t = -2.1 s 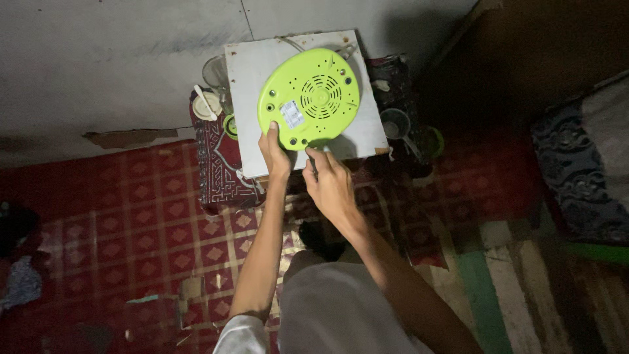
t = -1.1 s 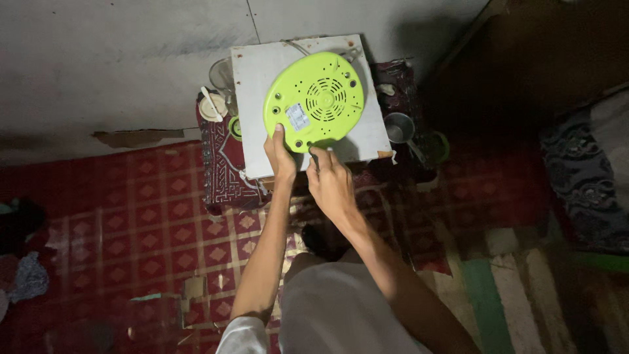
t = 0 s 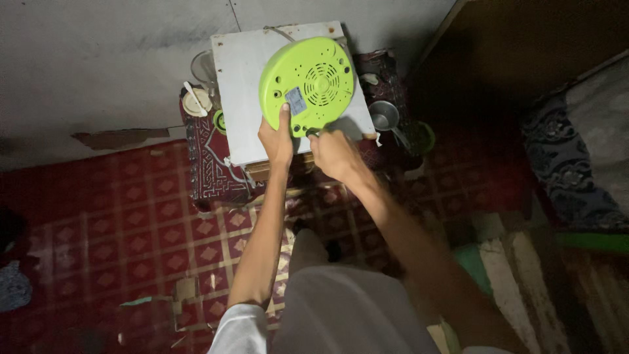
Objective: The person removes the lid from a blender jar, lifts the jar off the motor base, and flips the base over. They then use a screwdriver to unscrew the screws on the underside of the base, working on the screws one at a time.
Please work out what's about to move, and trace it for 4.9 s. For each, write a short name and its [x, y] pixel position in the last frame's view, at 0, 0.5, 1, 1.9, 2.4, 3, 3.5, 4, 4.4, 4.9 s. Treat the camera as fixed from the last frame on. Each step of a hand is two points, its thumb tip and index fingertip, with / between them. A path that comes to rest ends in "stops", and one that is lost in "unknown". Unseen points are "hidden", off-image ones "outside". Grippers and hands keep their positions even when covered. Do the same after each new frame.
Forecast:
lime green blender motor base: [309, 87] [310, 82] [310, 83] [318, 78] [315, 80] [316, 79] [317, 78] [321, 73] stops
black-handled screwdriver: [314, 134] [319, 127] [320, 130] [330, 125] [330, 126] [333, 128] [330, 126] [340, 119] [342, 116] [337, 113]
left hand: [284, 105]/[281, 106] [291, 101]/[283, 101] [292, 105]/[281, 102] [301, 97]/[290, 97] [297, 100]/[285, 99] [300, 98]/[287, 98] [301, 97]/[287, 97] [308, 94]/[292, 95] stops
right hand: [312, 139]/[319, 147] [319, 130]/[331, 133] [314, 134]/[319, 145] [320, 132]/[329, 121] [329, 126]/[336, 141] [337, 120]/[341, 139] [333, 131]/[342, 125] [346, 118]/[345, 134] [346, 123]/[352, 115] [343, 112]/[338, 105]

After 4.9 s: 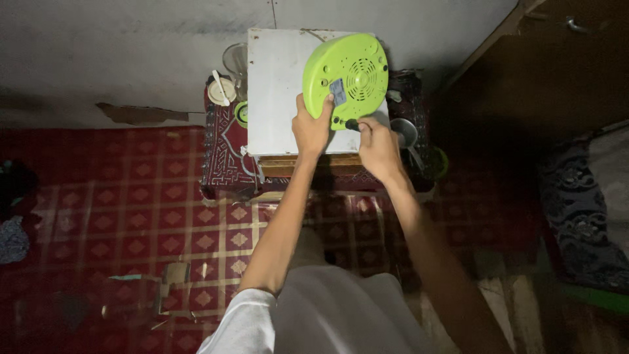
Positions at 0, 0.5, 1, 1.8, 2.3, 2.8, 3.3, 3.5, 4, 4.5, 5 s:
right hand: [362, 125]/[358, 117] [367, 127]/[367, 134] [361, 138]/[371, 132] [362, 138]/[371, 130] [359, 134]/[368, 135] [357, 121]/[362, 136] [356, 135]/[362, 121] [353, 133]/[362, 125] [352, 137]/[362, 127] [352, 129]/[358, 133] [348, 132]/[358, 133]

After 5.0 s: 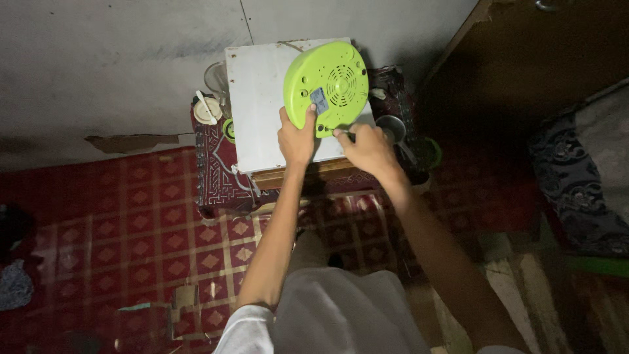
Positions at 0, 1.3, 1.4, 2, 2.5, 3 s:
lime green blender motor base: [326, 88] [306, 98] [306, 99] [310, 106] [317, 109] [317, 110]
black-handled screwdriver: [343, 134] [335, 132] [333, 136] [328, 152] [328, 155] [326, 159]
left hand: [312, 108]/[297, 108] [278, 120]/[281, 118] [277, 122]/[281, 120] [280, 130]/[283, 126] [287, 132]/[287, 129] [287, 133]/[287, 130]
right hand: [338, 133]/[348, 133] [329, 137]/[334, 125] [331, 142]/[335, 130] [325, 158]/[329, 147] [324, 161]/[330, 150] [320, 163]/[326, 153]

